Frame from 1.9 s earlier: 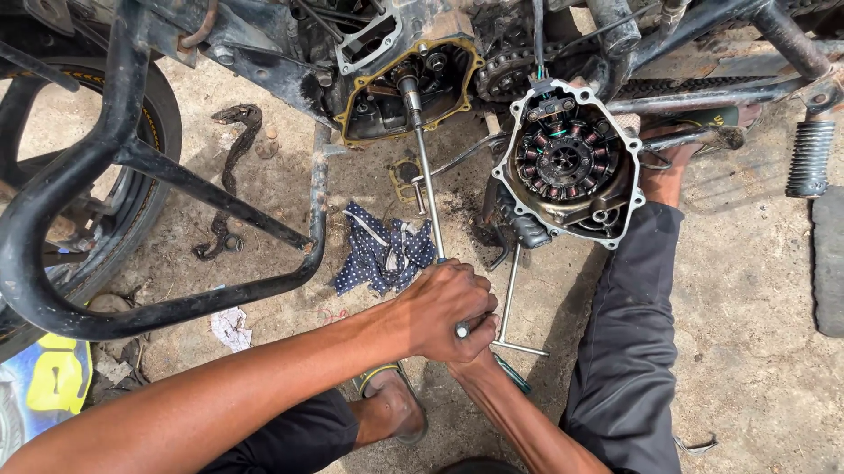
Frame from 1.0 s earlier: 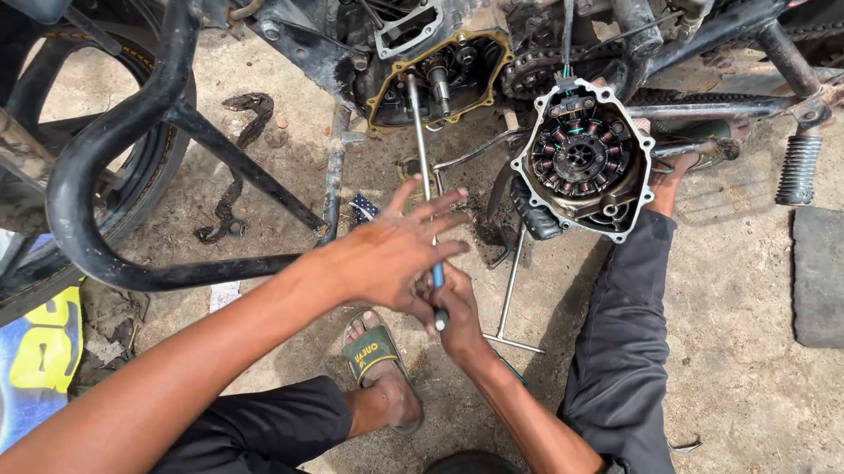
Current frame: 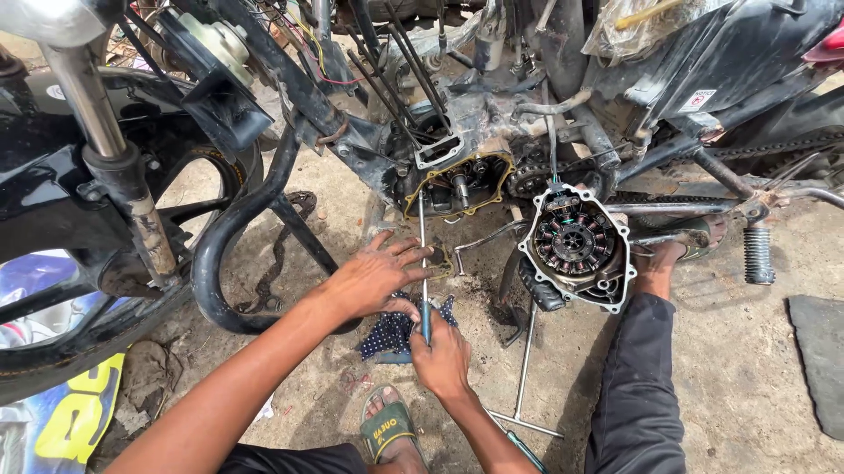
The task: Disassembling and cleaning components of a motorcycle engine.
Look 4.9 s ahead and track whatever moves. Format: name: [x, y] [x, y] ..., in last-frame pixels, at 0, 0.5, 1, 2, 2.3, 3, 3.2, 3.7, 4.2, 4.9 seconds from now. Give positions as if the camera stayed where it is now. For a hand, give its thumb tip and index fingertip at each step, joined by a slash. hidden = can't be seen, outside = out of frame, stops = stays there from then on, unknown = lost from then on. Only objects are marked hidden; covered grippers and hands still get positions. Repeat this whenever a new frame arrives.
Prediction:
left hand: [415, 323]/[431, 272] [395, 351]/[443, 287] [433, 357]/[454, 343] [451, 348]/[456, 339] [456, 344]/[457, 334] [416, 388]/[463, 324] [421, 392]/[471, 329] [419, 397]/[472, 333] [437, 368]/[467, 326] [443, 364]/[465, 322]
right hand: [422, 334]/[424, 328] [430, 336]/[428, 330] [418, 336]/[423, 313] [430, 357]/[425, 345] [436, 350]/[429, 335] [429, 336]/[423, 322] [430, 337]/[431, 322] [425, 340]/[429, 329] [430, 331]/[427, 321] [442, 334]/[438, 329]

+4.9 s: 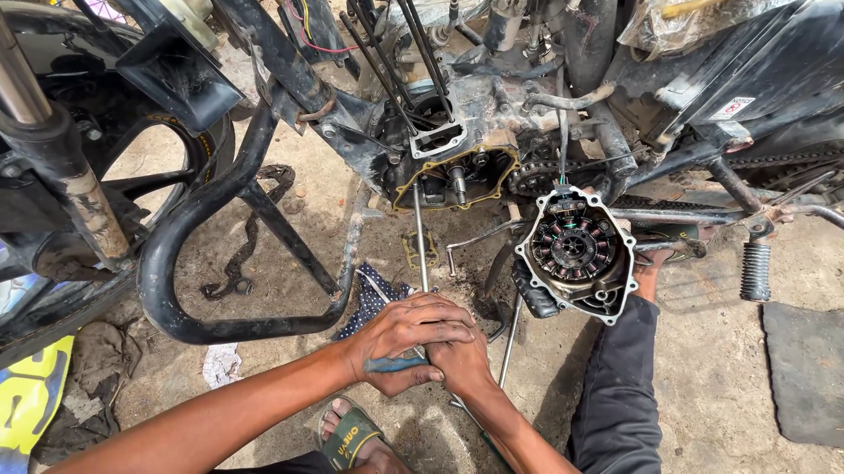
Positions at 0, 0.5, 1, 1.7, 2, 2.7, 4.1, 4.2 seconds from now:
blue-handled T socket wrench: [423, 271] [425, 273] [452, 292] [489, 292] [477, 296] [464, 286] [500, 284] [499, 286]
left hand: [442, 384]/[467, 336] [441, 386]/[471, 339] [441, 356]/[479, 317] [459, 266]/[489, 259] [451, 269]/[480, 260] [442, 409]/[508, 367] [479, 291]/[510, 272] [483, 268]/[505, 268]
right hand: [434, 336]/[429, 330] [425, 342]/[424, 333] [458, 363]/[462, 356] [499, 346]/[495, 334] [483, 347]/[479, 335] [466, 353]/[463, 338] [502, 344]/[501, 327] [503, 342]/[501, 325]

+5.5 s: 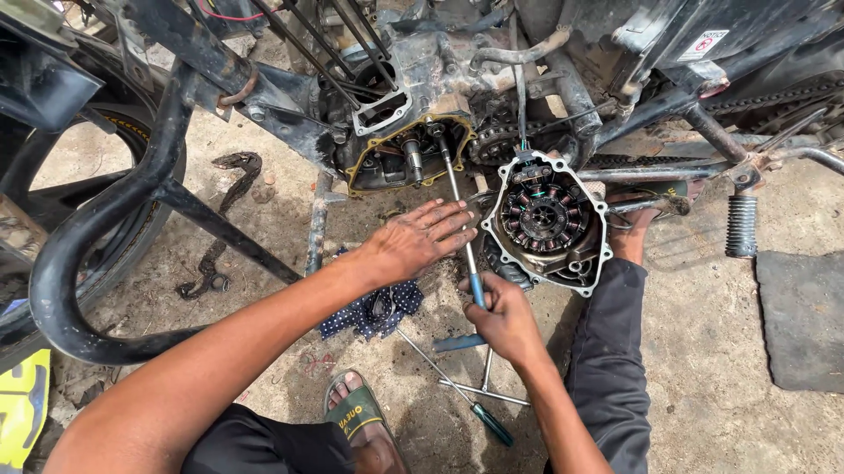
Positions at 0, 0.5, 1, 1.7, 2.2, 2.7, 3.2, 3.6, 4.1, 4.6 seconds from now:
blue-handled T socket wrench: [468, 246] [467, 238] [458, 234] [458, 239] [465, 238] [466, 219] [464, 230] [462, 227] [463, 221] [467, 291]
left hand: [425, 243]/[472, 233] [447, 288]/[479, 237] [502, 337]/[516, 329] [500, 342]/[510, 336] [507, 333]/[516, 329] [516, 337]/[529, 324] [520, 332]/[530, 317] [525, 330]/[534, 312] [527, 336]/[529, 319] [398, 255]/[381, 224]
right hand: [476, 309]/[471, 290] [468, 300]/[460, 281] [473, 294]/[473, 282] [471, 298]/[480, 296] [466, 300]/[475, 299] [472, 296]/[482, 289] [483, 289]/[493, 278] [497, 286]/[490, 273] [493, 287]/[489, 271] [471, 370]/[474, 380]

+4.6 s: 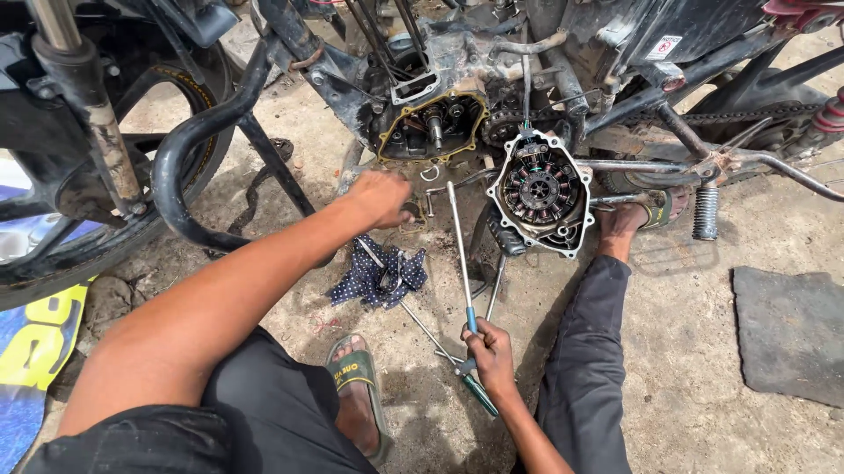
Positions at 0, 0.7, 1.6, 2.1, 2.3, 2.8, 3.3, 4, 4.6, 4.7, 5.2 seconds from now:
blue-handled T socket wrench: [466, 279] [446, 311] stops
navy polka-dot rag: [378, 275] [378, 275] [389, 271] [381, 264] [407, 292] [462, 320] [544, 288] [547, 270] [529, 263] [529, 258] [573, 258]
engine side cover with stator coils: [541, 192] [541, 192] [541, 192] [541, 192] [541, 192] [541, 192] [541, 192] [541, 196] [535, 183] [537, 179] [540, 175]
left hand: [410, 222]/[398, 196] [361, 198]/[379, 188] [374, 247]/[379, 245] [384, 256]/[398, 231] [379, 273]/[399, 270] [434, 313]/[452, 292] [527, 301]/[514, 288] [536, 272]/[535, 282] [506, 207]/[489, 196] [507, 206]/[492, 199] [510, 197]/[498, 197]
right hand: [464, 334]/[465, 344] [467, 334]/[462, 331] [396, 295]/[396, 282] [418, 255]/[412, 237] [432, 281]/[429, 251] [478, 309]/[487, 278] [561, 246]/[561, 233] [567, 273]/[559, 251] [562, 251]/[556, 239] [556, 251]/[556, 240] [642, 225]/[632, 233]

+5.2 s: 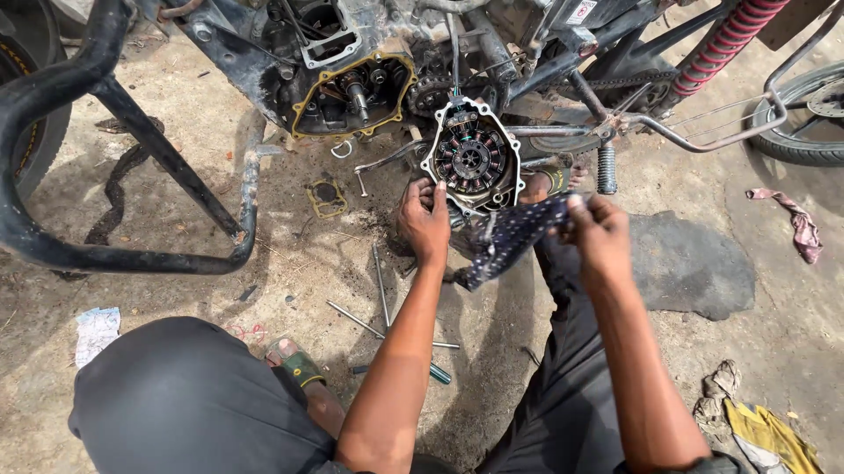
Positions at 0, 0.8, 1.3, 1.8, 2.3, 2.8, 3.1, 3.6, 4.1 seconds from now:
navy polka-dot rag: [512, 237] [616, 222] [495, 204] [514, 176] [516, 190] [495, 182] [477, 219] [489, 202] [495, 199]
engine side cover with stator coils: [471, 158] [467, 169] [465, 158] [465, 155] [464, 154] [467, 150] [475, 150] [490, 157] [495, 163]
left hand: [443, 183]/[430, 183] [445, 186]/[417, 179] [440, 185]/[418, 174] [442, 186]/[425, 180] [442, 183]/[424, 179] [442, 178]/[424, 173] [447, 178]/[432, 178] [452, 179]/[435, 182] [449, 147]/[439, 137]
right hand: [572, 199]/[563, 207] [581, 217]/[607, 199] [499, 190]/[503, 184] [499, 229]/[468, 203] [524, 162]/[517, 152] [492, 219]/[480, 195] [477, 210]/[470, 195] [489, 225]/[476, 193] [500, 244]/[474, 203]

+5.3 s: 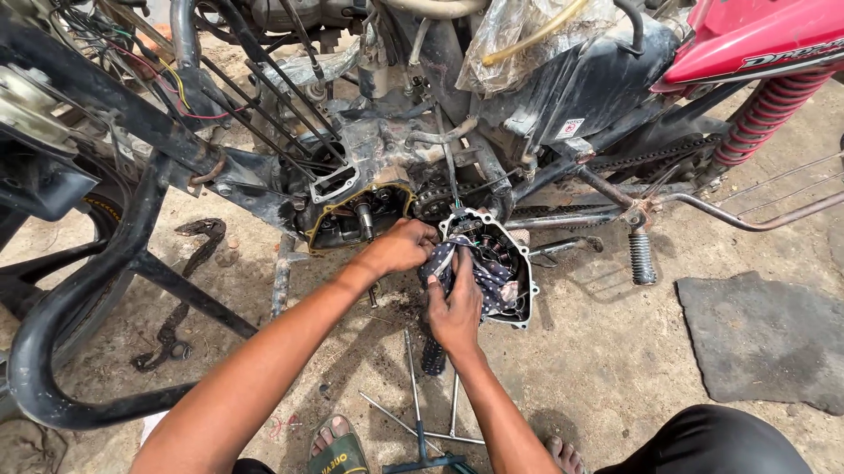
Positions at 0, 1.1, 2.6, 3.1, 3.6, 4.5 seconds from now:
navy polka-dot rag: [472, 274] [478, 268] [457, 295] [449, 289] [451, 289] [449, 281]
left hand: [430, 248]/[440, 242] [429, 254]/[447, 209] [441, 266]/[443, 209] [434, 265]/[443, 210] [432, 260]/[441, 206] [439, 258]/[444, 201]
right hand: [433, 277]/[467, 244] [445, 246]/[457, 226] [469, 237]/[475, 228] [467, 237]/[472, 216] [461, 230]/[468, 222] [470, 227]/[474, 217]

